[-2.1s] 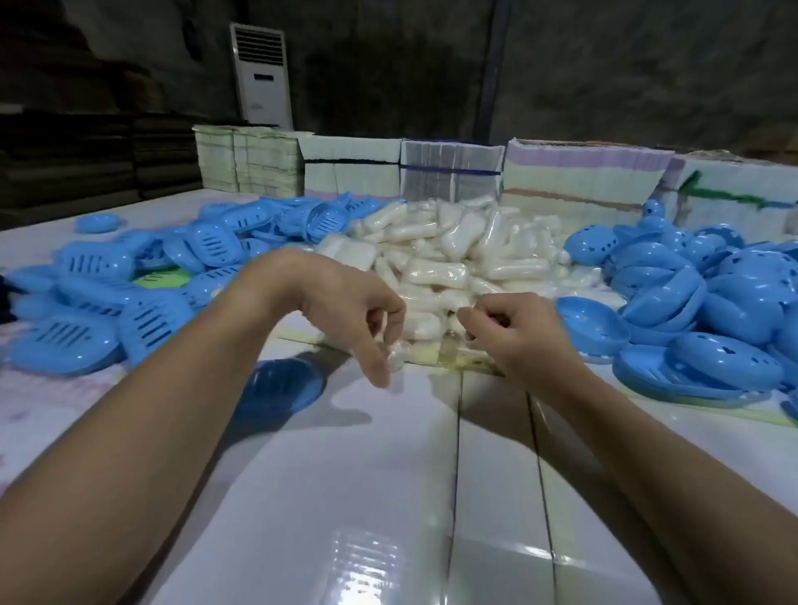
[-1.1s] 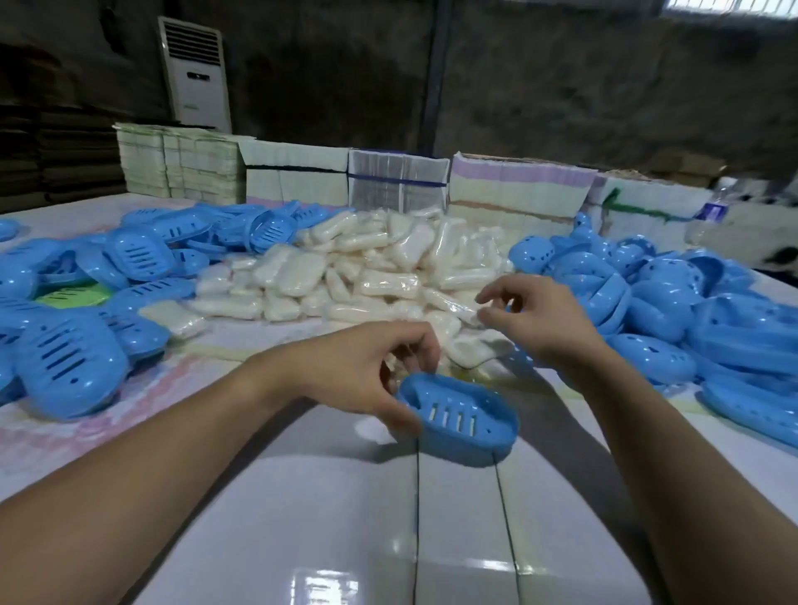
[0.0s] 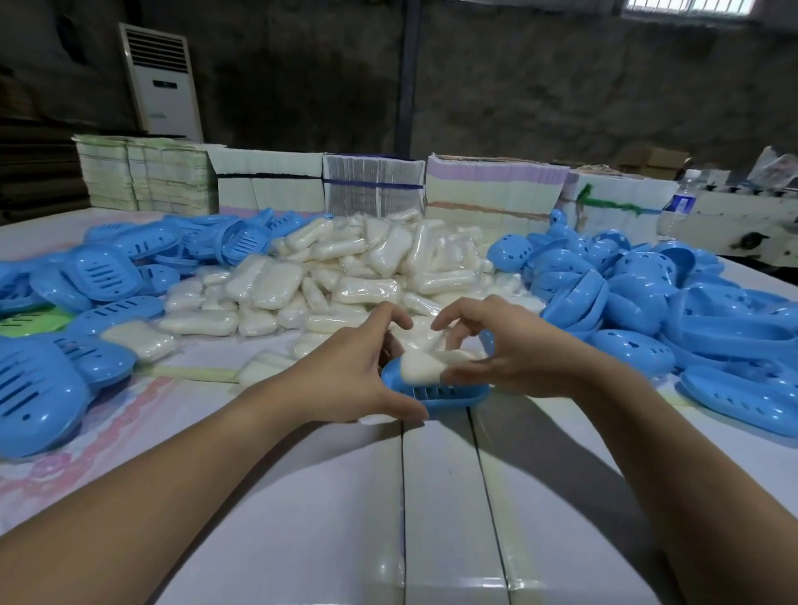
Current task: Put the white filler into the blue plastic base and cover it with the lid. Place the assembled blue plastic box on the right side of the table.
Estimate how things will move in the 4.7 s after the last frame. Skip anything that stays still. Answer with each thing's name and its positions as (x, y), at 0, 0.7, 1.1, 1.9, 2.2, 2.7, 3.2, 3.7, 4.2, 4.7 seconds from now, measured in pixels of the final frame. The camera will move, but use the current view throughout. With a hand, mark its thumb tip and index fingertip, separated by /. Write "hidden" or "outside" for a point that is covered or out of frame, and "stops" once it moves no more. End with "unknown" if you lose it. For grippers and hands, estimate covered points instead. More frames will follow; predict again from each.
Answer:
blue slotted plastic base: (436, 390) (437, 393) (436, 398) (437, 398) (438, 400) (436, 373) (445, 368) (777, 433) hidden hidden
blue lid with heart holes: (489, 341) (487, 314) (443, 337) (433, 370) (431, 372) (434, 352) (452, 349) (774, 416) hidden hidden
left hand: (431, 419)/(418, 330) (433, 419)/(417, 304) (430, 414)/(413, 279) (429, 401)/(430, 334) (424, 399)/(428, 347) (418, 380)/(423, 339) (414, 377)/(432, 312) (426, 377)/(428, 369) unknown
right hand: (437, 374)/(430, 333) (501, 288)/(497, 273) (478, 309)/(456, 303) (447, 381)/(425, 339) (451, 390)/(421, 341) (445, 379)/(426, 344) (447, 362)/(435, 328) (762, 434)/(768, 389) unknown

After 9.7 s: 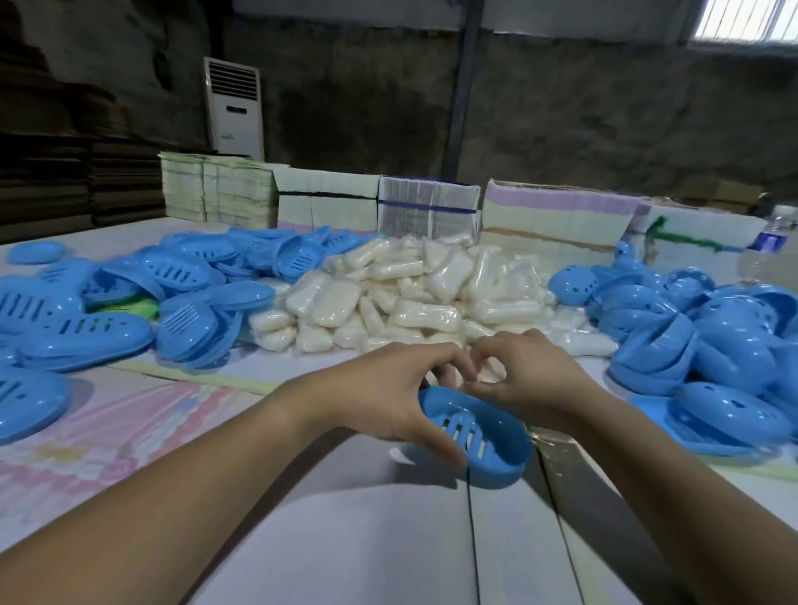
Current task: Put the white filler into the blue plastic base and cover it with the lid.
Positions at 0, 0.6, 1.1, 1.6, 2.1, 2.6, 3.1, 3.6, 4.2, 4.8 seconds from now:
blue slotted plastic base: (474, 434) (471, 405) (486, 413) (484, 431) (480, 430) (489, 423) (494, 424) (496, 422) (493, 423) (471, 379)
white wrapped filler bar: (490, 371) (492, 363) (477, 376) (464, 400) (463, 405) (473, 400) (477, 400) (477, 399) (477, 400) (446, 401)
blue lid with heart holes: hidden hidden hidden hidden hidden (632, 322) (596, 294) (488, 335) (490, 348) (485, 392)
left hand: (471, 464)/(482, 381) (480, 437)/(479, 354) (485, 418)/(472, 336) (481, 437)/(487, 365) (470, 438)/(486, 357) (482, 440)/(484, 358) (484, 445)/(493, 367) (486, 443)/(473, 331) (484, 443)/(478, 325) (483, 440)/(486, 335)
right hand: (458, 382)/(476, 374) (506, 363)/(512, 337) (487, 392)/(480, 363) (477, 419)/(463, 383) (491, 413)/(476, 386) (645, 345)/(650, 340) (597, 315)/(616, 328) (526, 352)/(522, 342) (532, 337)/(510, 309) (486, 434)/(456, 360)

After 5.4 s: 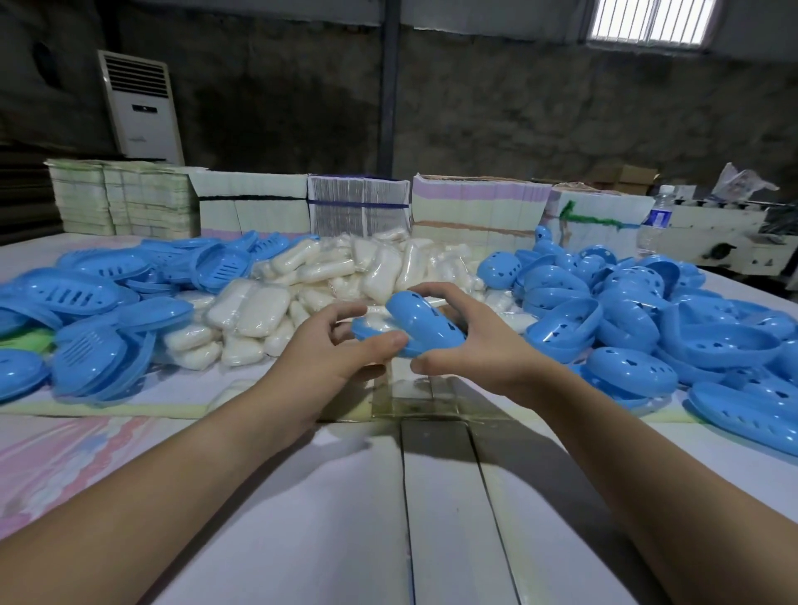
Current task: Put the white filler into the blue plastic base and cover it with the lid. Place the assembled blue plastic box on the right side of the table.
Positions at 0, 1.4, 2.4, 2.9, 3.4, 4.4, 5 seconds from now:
blue slotted plastic base: (374, 333) (391, 346) hidden hidden outside hidden hidden
blue lid with heart holes: (425, 323) (395, 324) outside outside outside hidden hidden
blue slotted plastic base: (151, 314) (151, 314) (151, 314) (151, 314) (151, 314) (151, 314) (106, 322)
left hand: (417, 346)/(374, 302) (383, 315)/(392, 304) unknown
right hand: (412, 367)/(403, 296) (395, 344)/(384, 288) outside outside (700, 332)/(687, 330) (365, 365)/(356, 372) (367, 361)/(355, 368)

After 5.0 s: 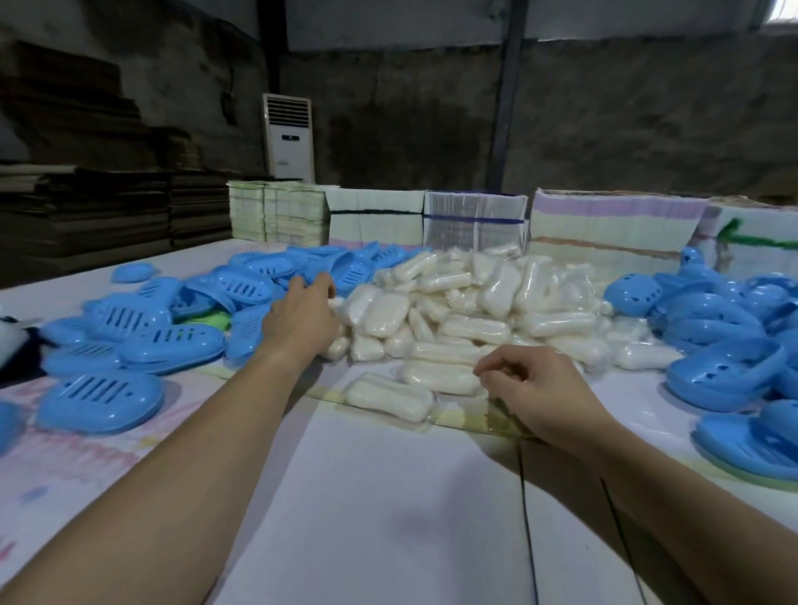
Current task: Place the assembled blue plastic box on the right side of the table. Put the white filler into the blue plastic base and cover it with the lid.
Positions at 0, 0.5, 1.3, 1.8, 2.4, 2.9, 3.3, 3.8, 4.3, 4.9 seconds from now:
blue slotted plastic base: (272, 312) (432, 307) (550, 418) (558, 431) (554, 432) (559, 440) (556, 441) (561, 441) stops
white wrapped filler bar: hidden hidden (541, 355) (540, 362) (561, 379) (539, 421) (532, 420) (539, 419) stops
blue lid with heart holes: (724, 368) (724, 368) (724, 368) (724, 368) (724, 368) (724, 368) (724, 368) (703, 372) (602, 318) (572, 350)
left hand: (319, 310)/(326, 295) (420, 314)/(419, 275) (538, 455)/(537, 392) (529, 457)/(553, 373) (531, 467)/(533, 382) (536, 463)/(528, 388) (533, 465)/(530, 391) (533, 461)/(533, 388) (539, 463)/(530, 361) (537, 454)/(542, 341)
right hand: (487, 375)/(474, 380) (521, 346)/(504, 346) (562, 356)/(568, 326) (559, 365)/(551, 349) (563, 387)/(576, 371) (558, 417)/(551, 399) (567, 407)/(570, 400) (751, 382)/(716, 373) (617, 339)/(614, 314) (569, 376)/(559, 374)

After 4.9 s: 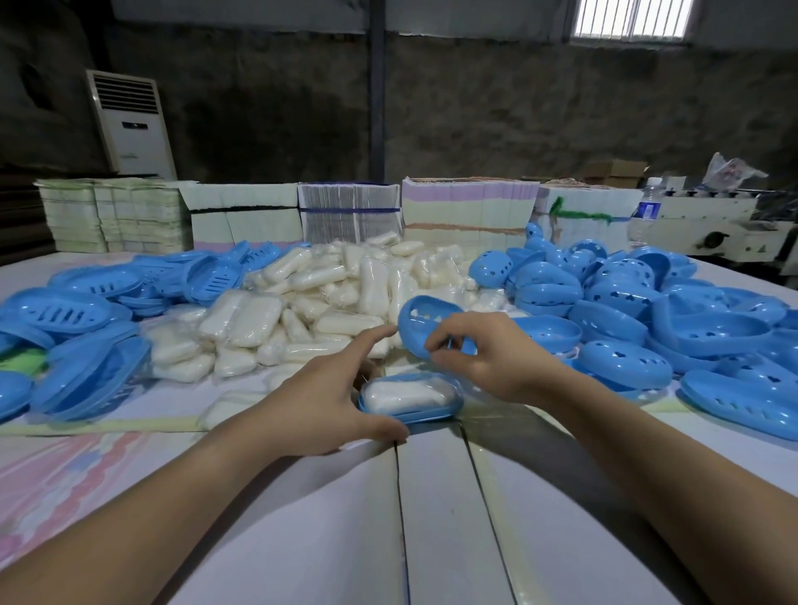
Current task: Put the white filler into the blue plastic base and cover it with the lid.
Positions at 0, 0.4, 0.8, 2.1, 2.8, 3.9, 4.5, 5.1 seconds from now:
blue slotted plastic base: (414, 414) (420, 410) (414, 411) (384, 372) (385, 347) (400, 370) (402, 380) (412, 379)
white wrapped filler bar: (408, 395) (411, 391) (408, 392) (394, 366) (390, 338) hidden hidden hidden
blue lid with heart holes: (434, 328) (403, 319) (424, 349) (416, 357) (416, 334) (406, 353) (405, 360) (414, 358)
left hand: (409, 432)/(405, 324) (412, 434)/(389, 321) (413, 425)/(411, 323) (405, 390)/(378, 318) (398, 367)/(397, 323) (399, 366)/(406, 333) (401, 372)/(410, 341) (413, 359)/(408, 342)
right hand: (434, 353)/(424, 352) (437, 307)/(416, 299) (460, 349)/(472, 342) (408, 399)/(402, 341) (399, 378)/(404, 310) (407, 352)/(391, 310) (405, 355)/(385, 310) (407, 354)/(387, 318)

